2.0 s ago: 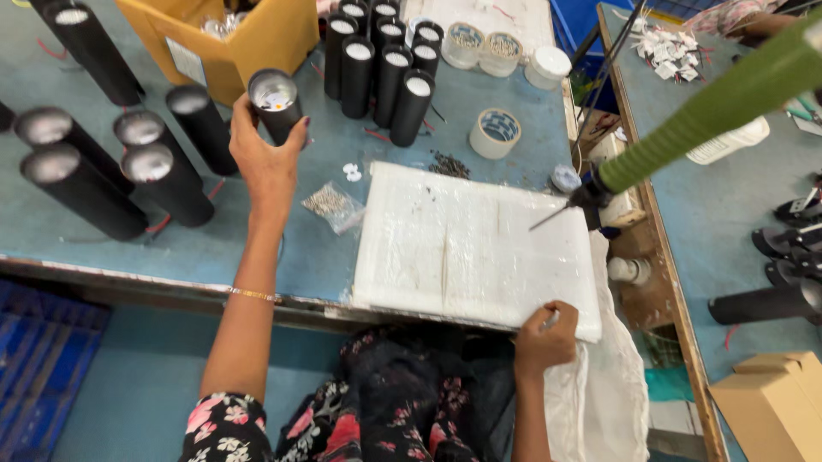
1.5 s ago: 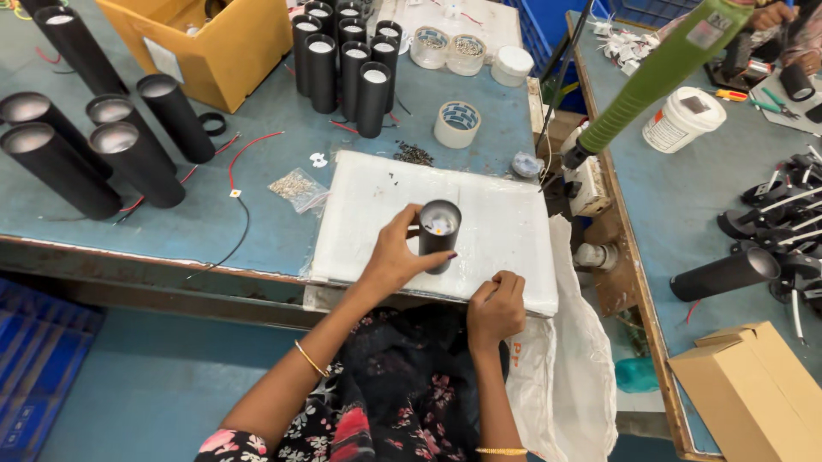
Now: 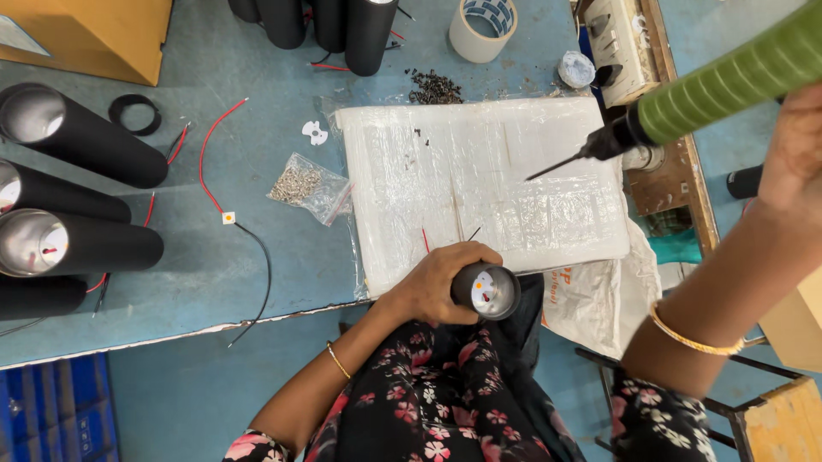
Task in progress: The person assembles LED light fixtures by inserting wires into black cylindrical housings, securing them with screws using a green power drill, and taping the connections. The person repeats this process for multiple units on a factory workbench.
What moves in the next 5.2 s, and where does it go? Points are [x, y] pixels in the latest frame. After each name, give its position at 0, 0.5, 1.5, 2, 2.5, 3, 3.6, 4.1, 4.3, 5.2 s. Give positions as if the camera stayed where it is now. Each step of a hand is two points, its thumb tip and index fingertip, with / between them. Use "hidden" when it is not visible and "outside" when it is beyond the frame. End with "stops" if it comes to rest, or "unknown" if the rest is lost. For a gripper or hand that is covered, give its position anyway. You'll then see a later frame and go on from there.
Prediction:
green power drill: [713, 92] [724, 281] [697, 286] [688, 294] [689, 288] [683, 275] [695, 268] [695, 267] [694, 267] [702, 269]
left hand: [475, 316]/[494, 266] [477, 314]/[499, 262] [484, 313]/[506, 260] stops
right hand: outside outside outside/[742, 258] [800, 329]/[720, 270] [792, 308]/[698, 278] outside/[720, 242] outside/[702, 261] outside/[712, 252] outside/[713, 256] outside/[735, 253]

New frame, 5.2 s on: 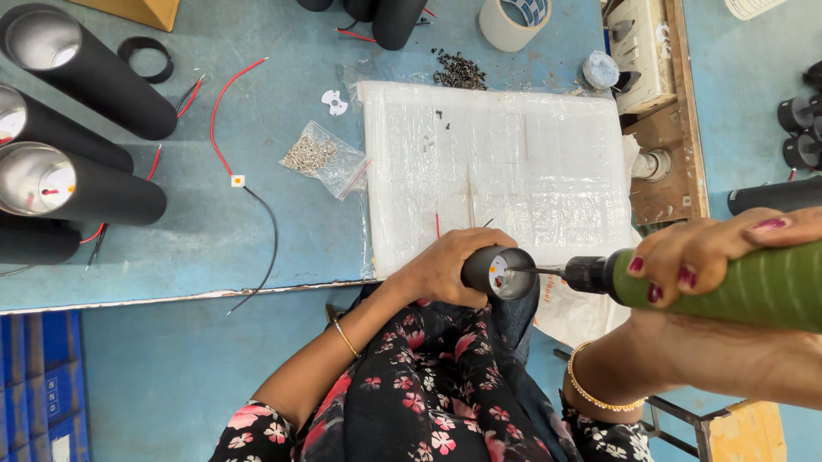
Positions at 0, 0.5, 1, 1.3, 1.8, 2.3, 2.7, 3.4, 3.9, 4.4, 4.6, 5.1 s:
black cylindrical lamp housing: [498, 272] [494, 238] [489, 235] [490, 235] [490, 238] [490, 238] [490, 238] [490, 238] [490, 238] [490, 238] [490, 238] [491, 231]
green power drill: [706, 280] [734, 258] [741, 216] [745, 201] [745, 211] [749, 234] [759, 256] [750, 248] [743, 251] [737, 245] [727, 249] [721, 233]
small black screw: hidden hidden hidden hidden hidden hidden [430, 142] [477, 268] [485, 274] [495, 276] [493, 281] [509, 238]
left hand: [484, 303]/[514, 254] [479, 273]/[507, 214] [494, 264]/[509, 198] [499, 246]/[509, 230] [411, 128]/[407, 118] [419, 147]/[420, 141] [431, 150]/[428, 143] [458, 273]/[454, 241] [472, 283]/[468, 253] [486, 286]/[483, 261] [490, 296]/[488, 255] [508, 278]/[488, 178]
right hand: outside/[743, 266] outside outside outside outside outside/[810, 214] outside/[813, 237] outside/[784, 230] outside/[775, 235] outside/[773, 232] outside/[776, 228] outside/[810, 220]

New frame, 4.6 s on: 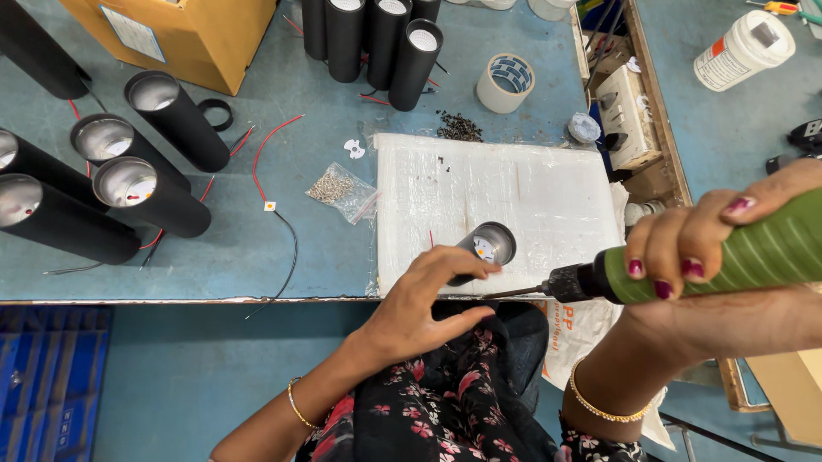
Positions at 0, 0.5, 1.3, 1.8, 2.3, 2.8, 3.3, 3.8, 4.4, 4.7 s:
black cylindrical lamp housing: [483, 250] [486, 255] [492, 275] [495, 274] [495, 273] [493, 272] stops
green power drill: [694, 261] [696, 254] [671, 273] [672, 275] [668, 265] [664, 264] [657, 242] [658, 222] [677, 246] [679, 272]
small black screw: [485, 298] [504, 265] hidden hidden hidden hidden hidden hidden hidden hidden
left hand: [483, 313]/[480, 272] [505, 304]/[484, 211] [504, 313]/[498, 251] [505, 314]/[499, 251] [505, 309]/[499, 250] [502, 307]/[498, 248] stops
right hand: outside/[731, 238] outside/[773, 238] [764, 268]/[681, 258] [735, 258]/[673, 256] [793, 271]/[656, 245] [800, 306]/[654, 245] [780, 312]/[642, 227] [799, 283]/[648, 206] [804, 259]/[710, 210] [760, 270]/[748, 260]

